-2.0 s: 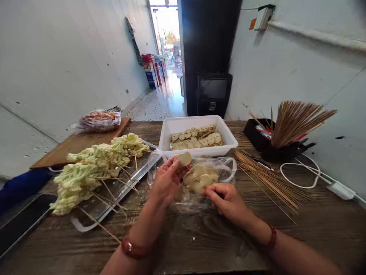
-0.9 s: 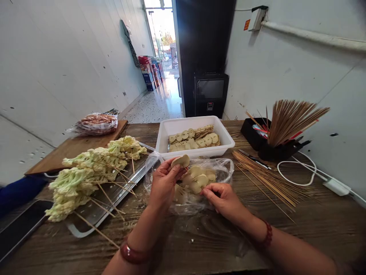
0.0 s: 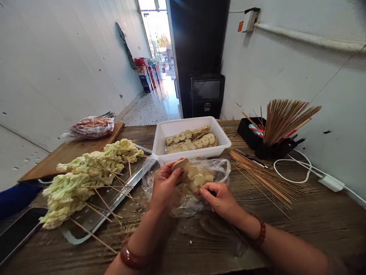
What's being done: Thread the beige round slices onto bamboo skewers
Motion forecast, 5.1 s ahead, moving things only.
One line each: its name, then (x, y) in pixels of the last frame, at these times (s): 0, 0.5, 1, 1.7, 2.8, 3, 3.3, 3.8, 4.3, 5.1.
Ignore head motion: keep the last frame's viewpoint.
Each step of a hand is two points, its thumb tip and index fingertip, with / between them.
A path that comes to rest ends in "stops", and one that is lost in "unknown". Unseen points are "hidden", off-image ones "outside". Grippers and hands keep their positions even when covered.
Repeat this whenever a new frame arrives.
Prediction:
bamboo skewer loaded with beige slices: (195, 183) (194, 185) (194, 186) (194, 186) (193, 185) (194, 185) (194, 184) (192, 184) (187, 182) (187, 182)
left hand: (183, 168)/(180, 162) (178, 166)/(175, 164) (178, 167)/(175, 164) (180, 168)/(177, 166) (181, 167)/(177, 165) (182, 168)/(180, 166) (183, 168)/(180, 167) (186, 169)/(188, 168) (179, 168)/(181, 164) (180, 166)/(184, 162)
right hand: (199, 189)/(197, 199) (199, 190)/(197, 201) (198, 191)/(201, 204) (198, 191)/(202, 205) (197, 190)/(197, 201) (197, 190)/(197, 201) (197, 189)/(197, 200) (198, 188)/(196, 200) stops

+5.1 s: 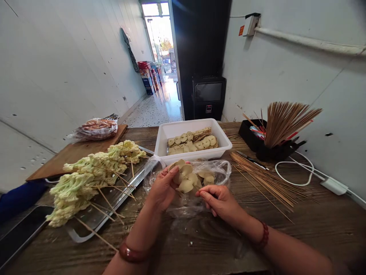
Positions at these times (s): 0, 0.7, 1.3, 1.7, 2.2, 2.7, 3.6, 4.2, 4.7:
bamboo skewer loaded with beige slices: (188, 183) (189, 182) (189, 181) (190, 181) (188, 182) (190, 181) (204, 166) (206, 163) (206, 162)
beige round slice: (179, 167) (180, 167) (180, 166) (180, 167) (179, 169) (182, 168) (197, 155) (200, 152) (199, 152)
left hand: (181, 167)/(185, 163) (185, 166)/(189, 167) (187, 169)/(189, 165) (192, 175)/(191, 168) (185, 167)/(189, 166) (189, 169)/(192, 168) (182, 165)/(185, 163) (197, 189)/(201, 186) (198, 187)/(195, 190)
right hand: (198, 192)/(195, 198) (198, 192)/(195, 199) (199, 190)/(197, 200) (199, 191)/(198, 200) (198, 192)/(197, 201) (198, 191)/(198, 202) (212, 177)/(208, 182) (214, 172)/(209, 179) (213, 173)/(208, 178)

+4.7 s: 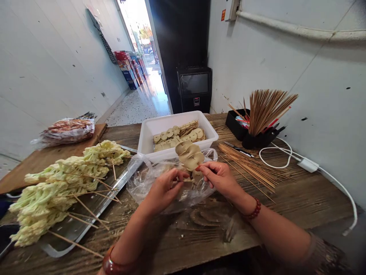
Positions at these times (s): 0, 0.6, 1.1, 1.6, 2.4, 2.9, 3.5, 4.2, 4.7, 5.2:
bamboo skewer loaded with beige slices: (191, 157) (186, 165) (178, 179) (179, 179) (180, 178) (180, 178) (180, 177) (176, 178) stops
beige round slice: (184, 147) (177, 156) (168, 172) (169, 172) (170, 171) (169, 171) (170, 171) hidden hidden hidden
beige round slice: (186, 180) (162, 165) (153, 163) (154, 164) (158, 163) (156, 165) (159, 164) stops
left hand: (185, 183)/(182, 186) (161, 166)/(160, 160) (150, 163)/(150, 158) (152, 164)/(152, 158) (159, 165)/(158, 158) (158, 164)/(158, 157) (158, 164)/(157, 161) stops
right hand: (198, 167)/(195, 173) (195, 175)/(193, 182) (189, 189)/(189, 197) stops

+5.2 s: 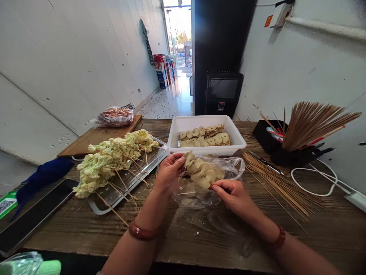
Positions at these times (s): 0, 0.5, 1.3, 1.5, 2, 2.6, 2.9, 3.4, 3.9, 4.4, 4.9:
bamboo skewer loaded with beige slices: (201, 173) (200, 172) (200, 173) (200, 173) (201, 171) (197, 170) (197, 171) (198, 171) (202, 160) (197, 159) (197, 159)
beige round slice: (189, 159) (188, 159) (189, 159) (189, 159) (188, 157) (187, 155) (186, 156) (189, 157) (194, 147) (189, 146) (190, 148)
left hand: (188, 158)/(185, 156) (188, 159)/(185, 156) (191, 161)/(189, 161) (191, 161)/(189, 161) (193, 159)/(195, 158) (188, 154)/(192, 155) (187, 154)/(191, 155) (191, 156)/(194, 157) (192, 156)/(203, 159) (200, 163)/(198, 161) (204, 163)/(202, 162)
right hand: (213, 186)/(209, 193) (212, 187)/(208, 192) (210, 186)/(208, 196) (210, 185)/(208, 195) (209, 184)/(205, 191) (209, 185)/(205, 191) (209, 186)/(205, 191) (208, 185)/(205, 191) (213, 177)/(207, 180) (207, 179)/(206, 189) (206, 183)/(207, 193)

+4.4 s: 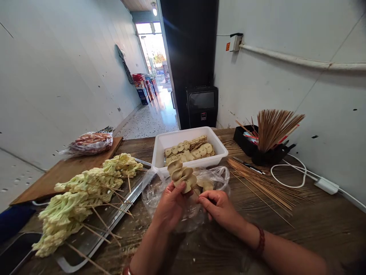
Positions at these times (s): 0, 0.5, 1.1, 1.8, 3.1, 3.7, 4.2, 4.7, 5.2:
bamboo skewer loaded with beige slices: (184, 177) (184, 178) (187, 177) (187, 181) (181, 177) (177, 147) (178, 148) (183, 147) (183, 147)
beige round slice: (174, 166) (176, 167) (177, 165) (176, 168) (165, 173) (166, 148) hidden hidden hidden
left hand: (187, 182)/(185, 179) (190, 181)/(189, 179) (195, 184)/(193, 183) (184, 178)/(184, 174) (158, 171)/(169, 165) (164, 174)/(175, 171) (165, 173)/(175, 171) (173, 172)/(179, 172) (177, 174)/(181, 173)
right hand: (197, 197)/(197, 207) (196, 201)/(199, 212) (198, 198)/(201, 211) (198, 200)/(199, 213) (210, 186)/(205, 188) (194, 141)/(193, 143) (196, 140)/(193, 140) (234, 167)/(228, 166) (241, 177)/(242, 179)

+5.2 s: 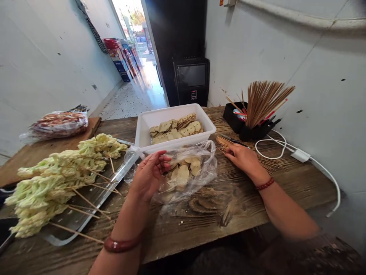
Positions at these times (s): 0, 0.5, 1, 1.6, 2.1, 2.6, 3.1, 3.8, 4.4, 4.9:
bare bamboo skewer: hidden hidden (232, 162) (210, 148) (217, 147) (216, 174) (215, 182) (213, 179) (215, 181) (214, 182)
left hand: (161, 153)/(166, 153) (162, 153)/(166, 152) (167, 155)/(169, 152) (183, 171)/(187, 176) (177, 166)/(177, 173) (177, 165)/(179, 168) (184, 181)/(183, 185) (182, 176)/(186, 170) (183, 169)/(184, 169) (179, 163)/(177, 162)
right hand: (227, 153)/(227, 155) (227, 150)/(227, 152) (226, 142)/(224, 144) (220, 132)/(223, 135) (208, 160)/(203, 161) (199, 167)/(194, 168) (197, 171)/(193, 174) (196, 170)/(192, 174) (194, 169)/(192, 172) (191, 168)/(191, 170)

